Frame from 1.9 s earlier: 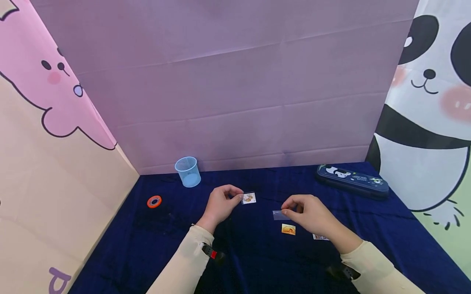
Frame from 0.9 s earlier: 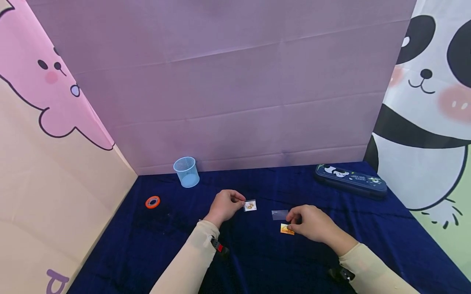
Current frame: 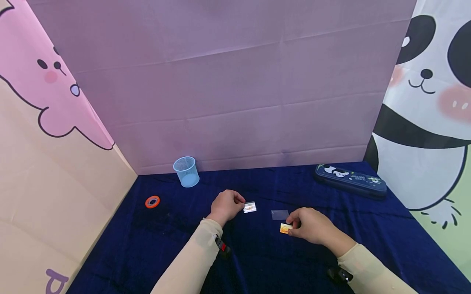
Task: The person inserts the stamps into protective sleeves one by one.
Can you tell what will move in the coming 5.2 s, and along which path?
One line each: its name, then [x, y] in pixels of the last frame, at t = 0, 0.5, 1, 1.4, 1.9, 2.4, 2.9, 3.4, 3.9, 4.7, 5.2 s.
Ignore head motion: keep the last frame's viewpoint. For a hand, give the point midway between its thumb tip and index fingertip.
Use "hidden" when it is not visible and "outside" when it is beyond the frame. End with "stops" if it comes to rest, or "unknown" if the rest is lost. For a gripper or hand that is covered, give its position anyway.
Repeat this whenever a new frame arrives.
yellow-orange stamp: [286, 229] [288, 229] [292, 220] [301, 207] [309, 194] [311, 193] [310, 193] [308, 194] [300, 189] [277, 187] [263, 185]
clear plastic sleeve: [280, 215] [280, 215] [280, 215] [280, 215] [280, 215] [282, 215] [280, 217] [269, 206] [259, 194] [241, 186] [236, 184]
left hand: [253, 202] [256, 201] [263, 201] [271, 204] [283, 208] [286, 210] [283, 213] [275, 201] [264, 191] [245, 183] [240, 184]
right hand: [294, 226] [296, 227] [300, 220] [308, 204] [318, 191] [320, 190] [319, 190] [317, 190] [308, 186] [286, 182] [273, 181]

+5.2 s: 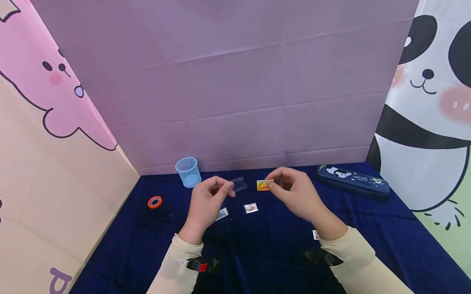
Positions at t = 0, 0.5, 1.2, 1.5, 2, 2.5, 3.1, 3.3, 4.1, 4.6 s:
yellow-orange stamp: [265, 185] [261, 186] [258, 189] [258, 191] [258, 191] [257, 191] [255, 188] [255, 189] [252, 192] [252, 192]
clear plastic sleeve: [238, 185] [242, 188] [244, 190] [245, 191] stops
left hand: [242, 185] [245, 187] stops
right hand: [275, 181] [272, 183] [269, 186] [268, 187] [268, 188] [268, 188] [270, 186] [270, 186] [268, 188] [267, 191]

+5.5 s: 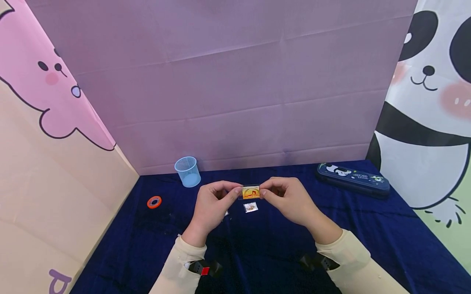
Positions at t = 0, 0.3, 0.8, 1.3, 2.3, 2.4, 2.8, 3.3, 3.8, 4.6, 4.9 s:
yellow-orange stamp: [251, 193] [252, 193] [252, 193] [252, 193] [253, 192] [254, 192] [257, 192] [260, 192] [265, 195] [272, 202] [274, 204]
clear plastic sleeve: [249, 193] [250, 193] [251, 193] [251, 193] [253, 192] [253, 192] [256, 192] [259, 192] [265, 195] [272, 202] [273, 204]
left hand: [250, 187] [251, 187] [251, 188] [251, 188] [253, 188] [253, 188] [257, 188] [261, 188] [266, 191] [273, 196] [274, 198]
right hand: [267, 191] [267, 192] [267, 192] [268, 190] [270, 190] [271, 190] [283, 194] [306, 203] [319, 212] [326, 226] [326, 228]

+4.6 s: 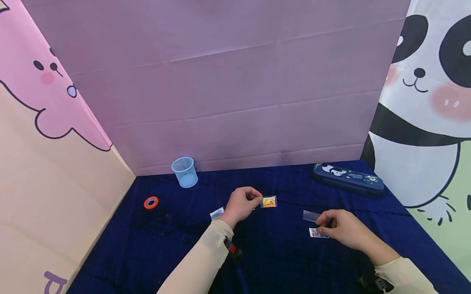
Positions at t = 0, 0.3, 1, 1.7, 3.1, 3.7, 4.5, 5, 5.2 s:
blue and purple picture stamp: [318, 233] [318, 234] [321, 236] [325, 233] [336, 209] [336, 209] [335, 211] [321, 209] [312, 207]
clear plastic sleeve: [311, 216] [311, 216] [311, 216] [311, 216] [314, 217] [315, 218] [300, 219] [278, 215] [272, 211]
left hand: [270, 196] [271, 198] [274, 202] [280, 201] [316, 213] [314, 215] [300, 212] [281, 208] [271, 204]
right hand: [322, 225] [322, 227] [324, 231] [329, 227] [342, 207] [341, 207] [338, 206] [326, 204] [319, 203]

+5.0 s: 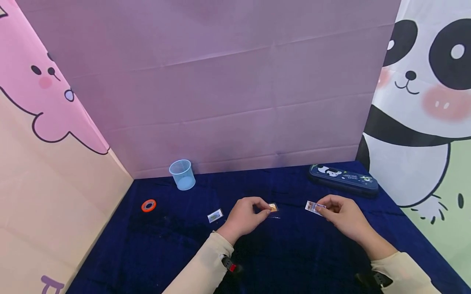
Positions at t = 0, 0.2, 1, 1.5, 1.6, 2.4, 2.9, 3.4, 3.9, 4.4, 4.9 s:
blue and purple picture stamp: [315, 208] [307, 207] [275, 196] [262, 190] [261, 192] [261, 190] [258, 194] [258, 196] [257, 195] stops
clear plastic sleeve: [274, 216] [268, 212] [249, 198] [233, 188] [233, 189] [240, 195] [240, 195] [241, 197] stops
left hand: [278, 209] [268, 205] [252, 197] [238, 187] [238, 187] [244, 192] [244, 192] [246, 194] [246, 190] stops
right hand: [322, 204] [315, 203] [285, 193] [272, 188] [271, 188] [272, 188] [269, 191] [269, 194] [268, 194] [267, 195] [271, 190]

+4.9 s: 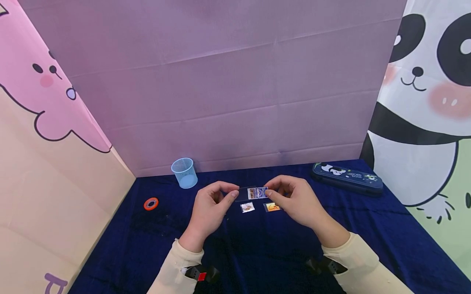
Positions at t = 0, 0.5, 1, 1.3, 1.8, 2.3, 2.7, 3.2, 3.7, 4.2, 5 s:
blue and purple picture stamp: [258, 193] [256, 195] [254, 195] [253, 197] [253, 198] [253, 199] [253, 200] [253, 199] [254, 199] [255, 198] [267, 200]
clear plastic sleeve: [247, 194] [248, 195] [249, 196] [251, 197] [251, 198] [252, 199] [253, 200] [253, 199] [254, 199] [255, 198] [267, 200]
left hand: [247, 189] [248, 191] [248, 191] [248, 191] [249, 192] [251, 194] [252, 194] [252, 194] [252, 194] [253, 193] [267, 194]
right hand: [273, 189] [272, 192] [272, 191] [270, 193] [269, 196] [269, 196] [269, 198] [270, 197] [271, 196] [273, 193] [293, 186]

